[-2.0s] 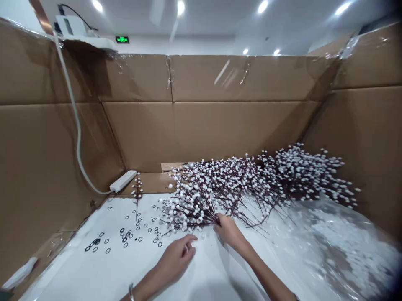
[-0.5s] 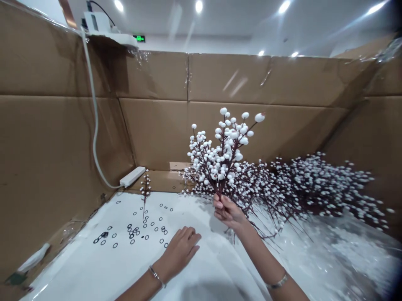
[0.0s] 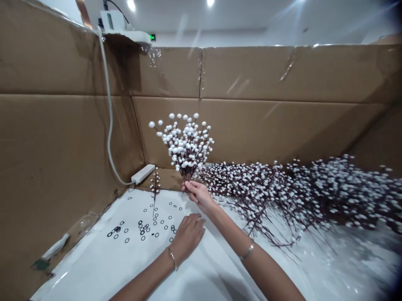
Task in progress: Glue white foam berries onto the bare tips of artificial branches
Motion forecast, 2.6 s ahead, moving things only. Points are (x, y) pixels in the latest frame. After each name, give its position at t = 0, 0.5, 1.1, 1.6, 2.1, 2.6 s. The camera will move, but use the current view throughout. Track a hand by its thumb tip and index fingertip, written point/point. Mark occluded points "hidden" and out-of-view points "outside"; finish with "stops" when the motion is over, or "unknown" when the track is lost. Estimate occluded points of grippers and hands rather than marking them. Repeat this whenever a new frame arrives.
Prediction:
bunch of white berry branches: (186, 147) (182, 151) (183, 151) (168, 163) (163, 167) (157, 173)
single berry branch: (155, 185) (155, 183) (130, 179) (136, 182) (144, 174) (180, 177)
left hand: (202, 228)/(205, 223) (154, 201)/(153, 205) (134, 202)/(133, 207) (139, 212)/(138, 214) (146, 206)/(146, 209) (175, 201)/(173, 204)
right hand: (186, 182)/(183, 187) (179, 181)/(177, 186) (179, 178)/(178, 186) (160, 183)/(159, 190) unknown

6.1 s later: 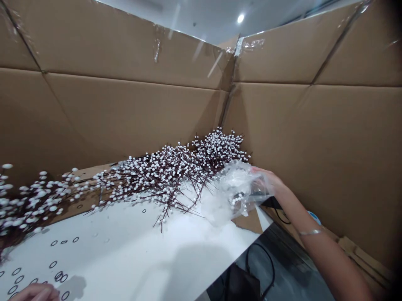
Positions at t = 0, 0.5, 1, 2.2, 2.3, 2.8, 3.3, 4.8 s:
clear plastic bag of foam berries: (237, 191) (228, 185) (232, 175) (233, 177) (232, 177) (231, 175) (227, 177) (233, 190)
cardboard scrap with white glue: (249, 221) (249, 221) (249, 221) (255, 223) (255, 223) (239, 239) (96, 230) (73, 271)
right hand: (249, 170)/(249, 170) (244, 162)/(247, 163) (250, 163)/(253, 162) (268, 235)/(266, 237) (268, 236)/(266, 237) (256, 245)/(254, 249) (125, 230)/(136, 230) unknown

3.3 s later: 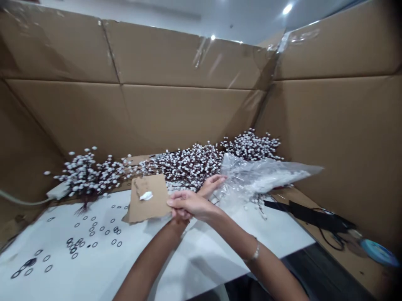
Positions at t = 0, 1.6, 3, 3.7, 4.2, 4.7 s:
clear plastic bag of foam berries: (259, 177) (266, 193) (246, 165) (206, 183) (188, 207) (192, 211)
cardboard scrap with white glue: (148, 197) (125, 227) stops
left hand: (220, 177)/(223, 176) (226, 181)/(229, 180) (207, 169)/(205, 173) (170, 176)/(162, 182) (158, 205)/(156, 208) (155, 219)/(155, 208)

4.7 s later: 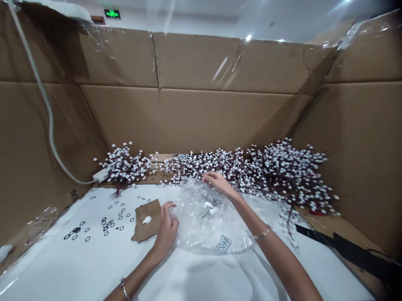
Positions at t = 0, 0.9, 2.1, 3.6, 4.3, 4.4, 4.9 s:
clear plastic bag of foam berries: (212, 219) (221, 210) (242, 192) (227, 220) (230, 217) stops
left hand: (175, 218)/(176, 207) (194, 199)/(193, 194) (198, 167)/(189, 166) (162, 219)/(165, 218) (140, 204)/(144, 205) (140, 205)/(144, 205) (140, 210)/(141, 207)
right hand: (204, 178)/(202, 179) (253, 195)/(249, 185) (287, 146)/(279, 134) (200, 217)/(192, 216) (166, 234)/(159, 235) (166, 234)/(160, 235) (166, 235)/(160, 230)

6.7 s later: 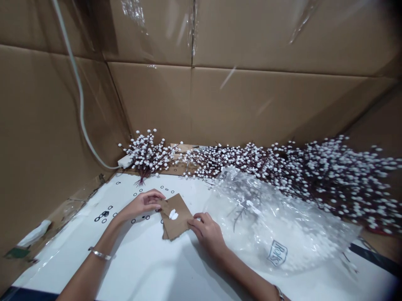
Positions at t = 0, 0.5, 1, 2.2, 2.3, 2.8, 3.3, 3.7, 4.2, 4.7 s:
left hand: (161, 206)/(165, 200) (162, 202)/(168, 197) (167, 202)/(173, 197) (169, 205)/(168, 202) (169, 206)/(168, 201) (169, 209)/(166, 205) (168, 211)/(164, 208) stops
right hand: (193, 225)/(188, 223) (193, 225)/(189, 223) (191, 214)/(187, 210) (183, 201)/(183, 198) (184, 201)/(184, 198) (185, 204)/(187, 201) stops

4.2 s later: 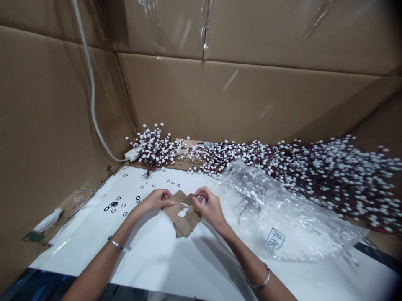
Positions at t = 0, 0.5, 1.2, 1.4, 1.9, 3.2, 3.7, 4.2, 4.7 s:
cardboard scrap with white glue: (183, 213) (183, 213) (182, 213) (181, 213) (181, 213) (177, 206) (159, 193) (156, 190) (162, 191)
left hand: (176, 203)/(172, 201) (175, 203)/(171, 201) (175, 203)/(170, 200) (174, 202)/(171, 200) (174, 201)/(174, 199) (168, 194)/(167, 195) (150, 186)/(149, 186) (146, 186)/(143, 186) (160, 171)/(159, 179)
right hand: (194, 198)/(195, 196) (194, 198)/(196, 196) (193, 196)/(196, 195) (192, 195)/(194, 193) (188, 194)/(190, 193) (204, 201)/(200, 198) (204, 210)/(200, 210) (215, 206)/(213, 208) (207, 212)/(211, 222)

